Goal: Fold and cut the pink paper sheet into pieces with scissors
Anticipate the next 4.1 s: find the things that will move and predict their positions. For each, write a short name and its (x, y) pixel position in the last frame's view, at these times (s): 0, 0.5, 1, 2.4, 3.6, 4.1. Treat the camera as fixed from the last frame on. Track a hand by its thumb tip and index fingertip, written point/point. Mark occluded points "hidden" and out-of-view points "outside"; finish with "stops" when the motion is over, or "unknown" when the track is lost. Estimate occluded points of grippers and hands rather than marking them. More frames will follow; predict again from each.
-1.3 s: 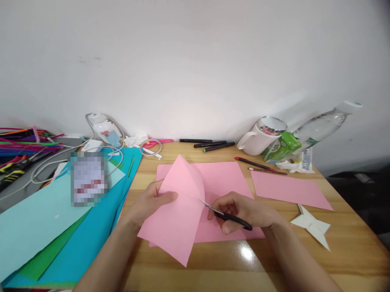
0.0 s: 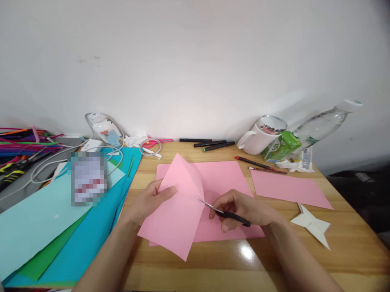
black-handled scissors: (224, 213) (223, 217) (225, 217) (228, 185) (221, 220) (218, 223)
creased pink paper sheet: (175, 208) (177, 208) (180, 203) (181, 221) (176, 208) (172, 214)
left hand: (180, 188)/(178, 195) (180, 189)/(174, 200) (180, 190)/(177, 200) (156, 176)/(179, 206) (179, 192)/(182, 182) (177, 197)/(181, 192)
right hand: (226, 240)/(212, 221) (226, 244)/(208, 222) (228, 246)/(210, 221) (212, 194)/(217, 187) (222, 241)/(206, 227) (219, 246)/(205, 234)

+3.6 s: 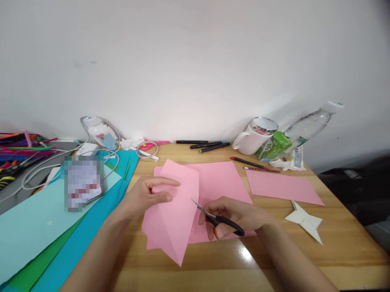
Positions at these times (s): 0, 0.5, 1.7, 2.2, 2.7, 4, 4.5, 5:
creased pink paper sheet: (174, 209) (169, 215) (170, 218) (171, 217) (172, 218) stops
left hand: (176, 193)/(179, 183) (175, 198)/(178, 194) (175, 203)/(180, 193) (174, 204)/(180, 193) (174, 203)/(180, 192) (177, 206)/(182, 193) stops
right hand: (219, 240)/(203, 227) (216, 245)/(203, 234) (215, 244)/(206, 233) (219, 249)/(207, 232) (218, 245)/(207, 232) (219, 249)/(205, 232) (215, 243)/(206, 233) (216, 245)/(206, 232)

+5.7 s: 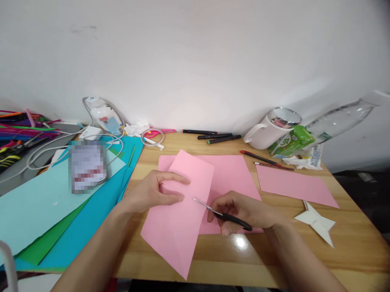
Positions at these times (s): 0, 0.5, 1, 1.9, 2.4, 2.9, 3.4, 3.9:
left hand: (184, 198)/(190, 184) (185, 200)/(192, 185) (185, 201)/(192, 185) (185, 201)/(192, 185) (186, 202)/(193, 187) (186, 203)/(193, 187) (188, 205)/(195, 190) (188, 205)/(196, 189)
right hand: (222, 240)/(210, 225) (223, 244)/(209, 224) (223, 241)/(210, 225) (220, 238)/(210, 225) (222, 240)/(211, 225) (220, 238)/(210, 225) (222, 245)/(202, 223) (220, 240)/(204, 224)

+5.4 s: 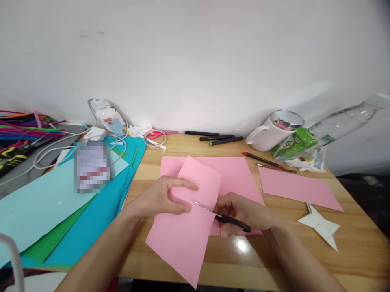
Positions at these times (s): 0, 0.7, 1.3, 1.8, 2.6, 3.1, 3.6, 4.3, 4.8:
left hand: (189, 210)/(200, 191) (192, 213)/(201, 193) (192, 214)/(202, 194) (193, 216)/(202, 195) (192, 212)/(201, 198) (193, 213)/(201, 196) (192, 208)/(198, 202) (194, 212)/(203, 197) (194, 212)/(204, 197)
right hand: (221, 245)/(213, 230) (227, 251)/(203, 226) (225, 251)/(212, 232) (234, 258)/(206, 227) (227, 239)/(206, 219) (234, 236)/(209, 219) (239, 244)/(215, 224) (226, 235)/(204, 216) (227, 238)/(207, 221)

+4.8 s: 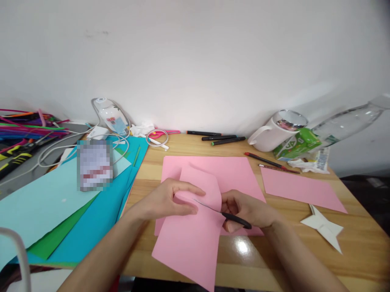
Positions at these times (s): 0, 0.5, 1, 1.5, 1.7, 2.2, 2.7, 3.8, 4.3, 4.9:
right hand: (230, 237)/(210, 220) (229, 235)/(209, 219) (229, 234)/(207, 217) (228, 236)/(211, 218) (232, 244)/(216, 220) (234, 246)/(215, 222) (231, 242)/(212, 221) (227, 236)/(209, 218) (221, 230)/(209, 218) (219, 226)/(208, 217)

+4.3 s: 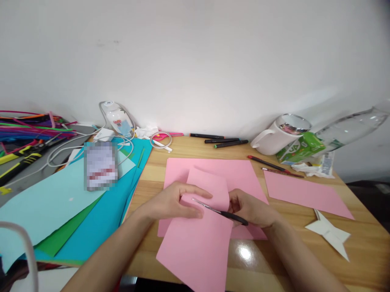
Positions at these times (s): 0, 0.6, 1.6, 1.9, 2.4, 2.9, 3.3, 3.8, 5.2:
black-handled scissors: (222, 213) (222, 213) (222, 216) (221, 216) (220, 215) (220, 215) (219, 215) (219, 214) (242, 186)
creased pink paper sheet: (199, 227) (199, 228) (200, 231) (200, 231) (200, 229) (202, 230) (202, 231) (202, 231) (212, 203)
left hand: (204, 218)/(212, 199) (203, 220)/(213, 199) (205, 226)/(217, 202) (205, 225)/(216, 202) (205, 223)/(217, 200) (205, 226)/(218, 200) (207, 227)/(220, 202) (207, 227)/(220, 202) (190, 178)/(193, 159)
right hand: (225, 231)/(213, 219) (223, 228)/(211, 219) (220, 226)/(207, 211) (221, 225)/(210, 214) (218, 222)/(209, 213) (218, 220)/(216, 218) (216, 219)/(214, 214) (215, 218)/(213, 214) (225, 198)/(235, 193)

